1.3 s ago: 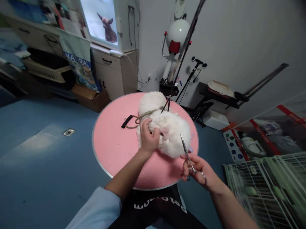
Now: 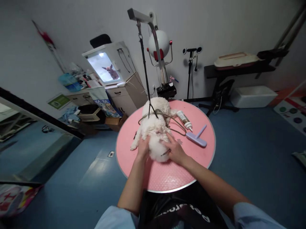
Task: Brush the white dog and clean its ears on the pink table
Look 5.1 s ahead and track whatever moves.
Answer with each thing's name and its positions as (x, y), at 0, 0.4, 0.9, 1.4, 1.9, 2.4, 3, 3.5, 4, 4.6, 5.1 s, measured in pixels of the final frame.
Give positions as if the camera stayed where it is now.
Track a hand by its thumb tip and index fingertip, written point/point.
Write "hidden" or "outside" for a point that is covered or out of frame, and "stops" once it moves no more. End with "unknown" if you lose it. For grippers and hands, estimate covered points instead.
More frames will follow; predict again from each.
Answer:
metal forceps: (166, 153) (163, 136) (157, 142) (152, 143) (157, 151) (179, 121) (175, 118) (171, 125) (170, 125) (169, 124) (165, 125)
white nozzle bottle: (184, 120) (184, 120) (184, 120) (184, 120) (184, 120) (183, 118) (166, 120) (162, 127) (165, 123) (168, 118) (171, 118)
fluffy white dog: (155, 127) (156, 128) (152, 126) (151, 125) (152, 124) (151, 124) stops
left hand: (152, 135)/(152, 132) (157, 142)/(158, 135) (143, 129)/(146, 131) (139, 124)/(139, 121) (152, 126)/(154, 128) (157, 137)/(153, 130) (160, 138)/(154, 129) (147, 126)/(149, 128) (157, 135)/(154, 127) stops
right hand: (166, 149)/(160, 141) (160, 140)/(158, 128) (154, 144)/(154, 129) (154, 145)/(151, 130) (155, 149)/(153, 140) (178, 123)/(184, 119) (166, 122)/(158, 125) (163, 128)/(158, 130) unknown

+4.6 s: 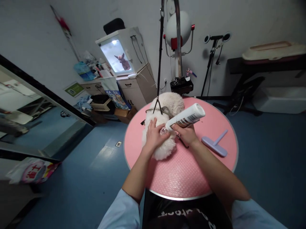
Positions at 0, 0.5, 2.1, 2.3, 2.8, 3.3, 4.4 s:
metal forceps: (186, 127) (180, 126) (173, 129) (179, 134) (171, 142) (171, 144) hidden
white nozzle bottle: (185, 118) (187, 118) (197, 124) stops
right hand: (172, 125)/(175, 122) (175, 127)/(181, 120) (167, 134)/(171, 138) (170, 137)/(173, 139) (171, 150)/(173, 151) (173, 154)/(173, 154) unknown

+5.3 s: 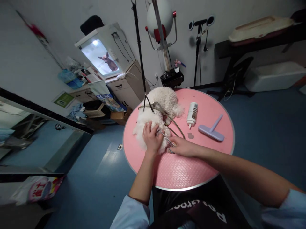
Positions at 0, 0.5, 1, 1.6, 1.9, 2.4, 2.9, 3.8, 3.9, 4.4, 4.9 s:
metal forceps: (168, 140) (167, 141) (168, 142) (168, 143) (166, 138) (176, 129) (161, 126) (162, 145) (159, 144) (157, 143) (156, 146)
left hand: (162, 131)/(158, 126) (162, 131)/(158, 126) (162, 132)/(159, 126) (160, 132)/(158, 126) (159, 131)/(160, 136) (155, 124)/(159, 122) (101, 134)/(100, 130) (154, 132)/(152, 125) (154, 132)/(151, 124) (156, 132)/(151, 127) (155, 133)/(151, 127)

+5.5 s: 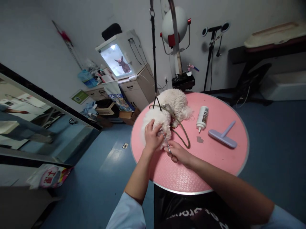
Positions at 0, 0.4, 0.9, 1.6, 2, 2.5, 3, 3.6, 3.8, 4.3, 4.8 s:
metal forceps: (168, 145) (167, 144) (167, 144) (166, 144) (167, 143) (168, 144) (169, 146) (169, 139) (165, 128) stops
right hand: (164, 149)/(165, 148) (167, 147)/(165, 148) (171, 145)/(167, 148) (170, 143)/(164, 145) (169, 145)/(166, 147) (166, 152)/(167, 149) (168, 157)/(165, 151) (168, 147)/(167, 138) (163, 132)/(166, 135) stops

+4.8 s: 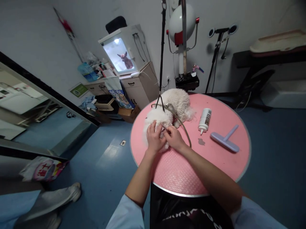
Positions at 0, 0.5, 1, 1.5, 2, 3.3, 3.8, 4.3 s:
metal forceps: (166, 129) (171, 127) (170, 128) (176, 143) (173, 145) (168, 128) stops
fluffy white dog: (165, 116) (165, 116) (165, 118) (164, 117) (165, 116) (164, 117) (164, 116) (158, 107)
left hand: (165, 133)/(163, 125) (166, 133)/(162, 124) (167, 135)/(165, 126) (166, 132)/(165, 126) (165, 133)/(165, 127) (165, 132)/(163, 124) (164, 132)/(162, 123) (159, 130)/(162, 122)
right hand: (165, 132)/(166, 135) (167, 128)/(165, 130) (167, 130)/(166, 132) (177, 157)/(174, 145) (173, 154)/(173, 151) (165, 128)/(164, 130) (165, 127)/(165, 130) (159, 127)/(162, 133)

